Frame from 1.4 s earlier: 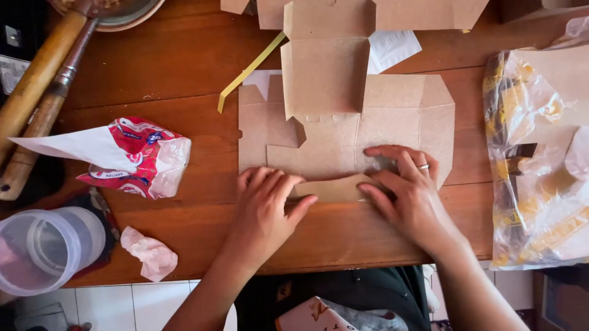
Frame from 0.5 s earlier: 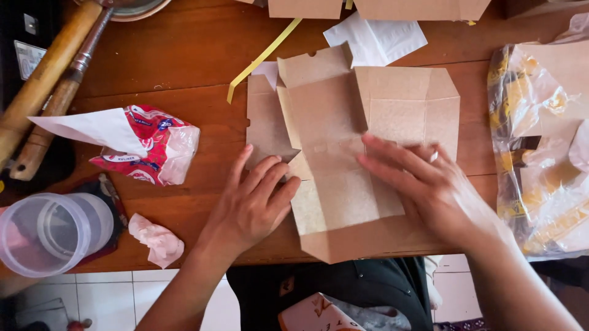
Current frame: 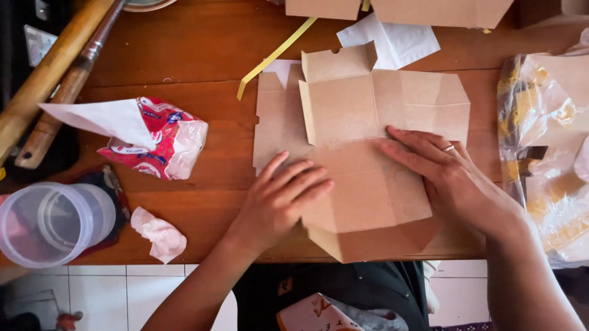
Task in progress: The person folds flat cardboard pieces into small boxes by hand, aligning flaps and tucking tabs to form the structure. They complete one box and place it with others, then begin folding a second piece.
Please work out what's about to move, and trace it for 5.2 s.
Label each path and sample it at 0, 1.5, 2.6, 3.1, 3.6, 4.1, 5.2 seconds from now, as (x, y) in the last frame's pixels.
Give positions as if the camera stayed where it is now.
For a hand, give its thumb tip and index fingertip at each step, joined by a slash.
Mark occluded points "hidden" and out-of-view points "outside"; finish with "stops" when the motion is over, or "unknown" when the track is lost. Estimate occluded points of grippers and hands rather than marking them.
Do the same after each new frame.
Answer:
brown cardboard clamshell box blank: (354, 152) (354, 125) (362, 133) (368, 117) (357, 161) (354, 165) (346, 152)
left hand: (306, 191)/(331, 181) (335, 170)/(284, 110) (320, 176)/(285, 165) (294, 153)/(283, 157) (317, 122)/(294, 89) (337, 91)/(347, 66) (318, 90)/(292, 63)
right hand: (421, 178)/(382, 142) (375, 166)/(406, 144) (379, 176)/(423, 198) (407, 162)/(406, 157) (419, 115)/(437, 77) (389, 96)/(396, 85) (394, 117)/(388, 85)

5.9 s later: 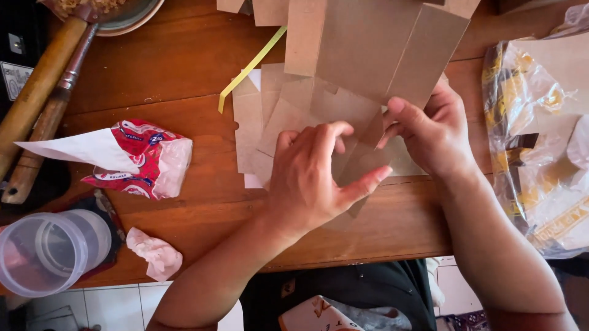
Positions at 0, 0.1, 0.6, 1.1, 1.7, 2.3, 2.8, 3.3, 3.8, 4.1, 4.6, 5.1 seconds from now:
brown cardboard clamshell box blank: (354, 97) (347, 102) (315, 118) (321, 128) (360, 133) (348, 140) (349, 139) (337, 138) (341, 133) (334, 132) (336, 135) (336, 121)
left hand: (384, 173)/(348, 138) (381, 166)/(348, 128) (321, 119)/(317, 117) (338, 136)/(331, 131) (309, 112)/(266, 115) (294, 115)/(323, 106) (306, 135)/(284, 103) (308, 141)/(302, 130) (346, 152)/(341, 119) (347, 134)/(347, 123) (325, 142)/(323, 129) (315, 115)/(313, 124)
right hand: (393, 104)/(393, 96) (384, 115)/(381, 106) (368, 135)/(371, 120) (388, 102)/(386, 134) (389, 109)/(393, 95) (393, 103)/(385, 102) (376, 136)/(380, 114) (371, 145)/(381, 154) (369, 125)/(371, 123) (364, 121)/(397, 73) (352, 137)/(356, 122) (400, 106)/(410, 56)

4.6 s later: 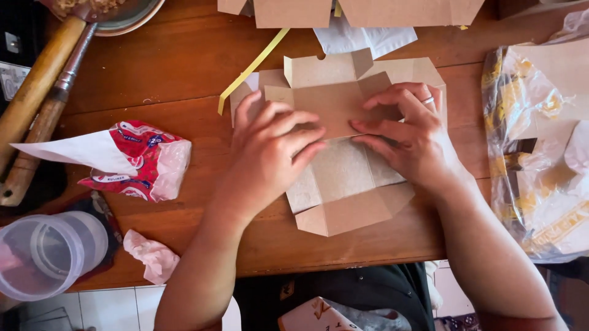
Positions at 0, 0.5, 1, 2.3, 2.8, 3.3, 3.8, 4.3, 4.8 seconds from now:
brown cardboard clamshell box blank: (336, 138) (337, 124) (323, 108) (320, 106) (320, 106) (316, 106) (316, 109) (319, 105) (327, 105)
left hand: (325, 145)/(323, 131) (315, 118)/(313, 127) (327, 126)/(321, 130) (354, 144)/(349, 140) (354, 137)/(356, 141) (353, 138)/(345, 121) (355, 142)/(343, 125) (351, 137)/(349, 120) (364, 196)/(353, 172)
right hand: (352, 140)/(356, 125) (401, 110)/(411, 60) (373, 112)/(377, 122) (368, 125)/(385, 92) (362, 129)/(382, 94) (356, 133)/(376, 117) (361, 131)/(360, 135) (360, 132)/(365, 131) (360, 125)/(371, 124)

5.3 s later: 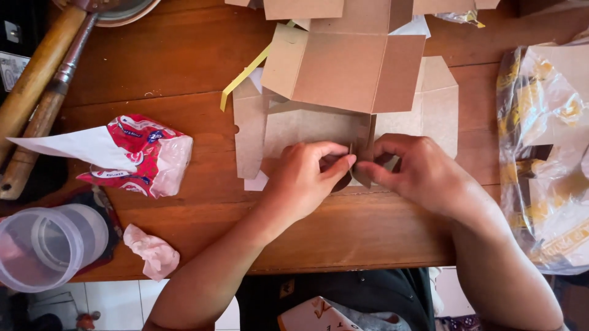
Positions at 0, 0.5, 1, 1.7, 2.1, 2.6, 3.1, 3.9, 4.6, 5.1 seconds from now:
brown cardboard clamshell box blank: (329, 103) (331, 104) (337, 108) (350, 114) (343, 113) (331, 113) (349, 113) (310, 150) (273, 136) (291, 128)
left hand: (354, 157)/(351, 163) (349, 174)/(353, 157) (350, 179)/(358, 161) (372, 191)/(369, 166) (373, 187)/(366, 162) (374, 181)/(366, 160) (358, 174)/(372, 157) (360, 180)/(366, 167) (329, 135)/(333, 121) (338, 140)/(336, 141)
right hand: (362, 169)/(368, 175) (356, 179)/(376, 186) (362, 175)/(372, 185) (365, 188)/(369, 191) (375, 183)/(373, 184) (381, 179)/(379, 181) (368, 171)/(381, 179) (378, 98)/(383, 76) (362, 142)/(366, 94) (375, 135)/(368, 125)

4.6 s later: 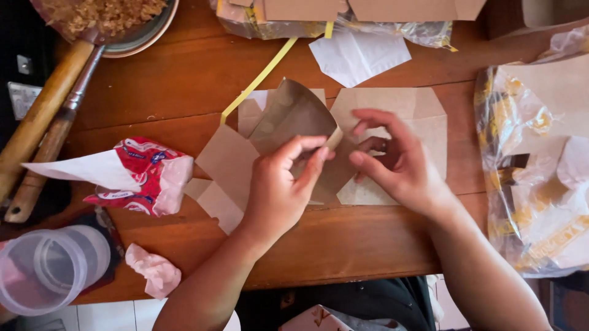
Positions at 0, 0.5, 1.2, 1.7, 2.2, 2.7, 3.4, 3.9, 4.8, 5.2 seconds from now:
brown cardboard clamshell box blank: (274, 154) (291, 147) (293, 151) (289, 150) (296, 150) (293, 151) (291, 151) (290, 139) (289, 156) (295, 155)
left hand: (326, 153)/(329, 140) (335, 157)/(333, 158) (344, 166)/(336, 159) (346, 165)/(330, 166) (346, 166)/(342, 165) (346, 166)/(343, 161) (341, 161)/(327, 154) (346, 165)/(341, 142) (329, 166)/(326, 159) (328, 157)/(327, 151)
right hand: (356, 157)/(358, 113) (368, 151)/(362, 142) (349, 159)/(356, 154) (349, 161)/(352, 157) (352, 162)/(360, 166) (354, 159)/(365, 154) (356, 150)/(357, 148) (349, 156)/(356, 153) (332, 163)/(355, 132) (351, 137)/(347, 145)

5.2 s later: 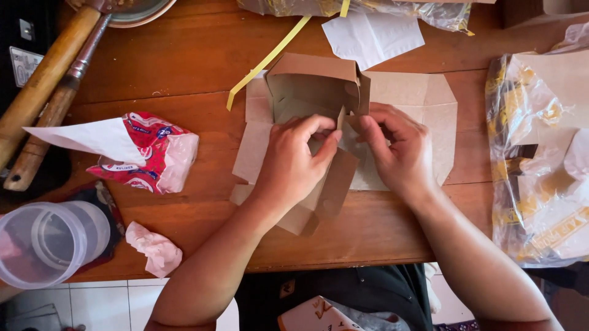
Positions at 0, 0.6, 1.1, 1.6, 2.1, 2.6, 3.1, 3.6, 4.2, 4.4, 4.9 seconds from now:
brown cardboard clamshell box blank: (304, 133) (309, 138) (313, 131) (307, 128) (311, 135) (311, 125) (306, 125) (356, 97) (369, 123) (358, 123) (344, 149)
left hand: (337, 136)/(337, 130) (347, 138)/(343, 125) (348, 136)/(347, 126) (346, 133)/(345, 124) (346, 128)/(343, 115) (345, 127)/(347, 121) (347, 132)/(343, 127) (359, 160)/(374, 154) (308, 106)/(257, 59) (300, 100)/(296, 84) (320, 100)/(322, 102)
right hand: (362, 116)/(357, 125) (351, 130)/(357, 130) (356, 135)/(366, 136) (355, 131)/(359, 132) (358, 127)/(362, 122) (348, 129)/(349, 119) (345, 127)/(343, 124) (434, 85)/(414, 73) (419, 90)/(440, 71) (404, 100)/(415, 82) (411, 104)/(438, 70)

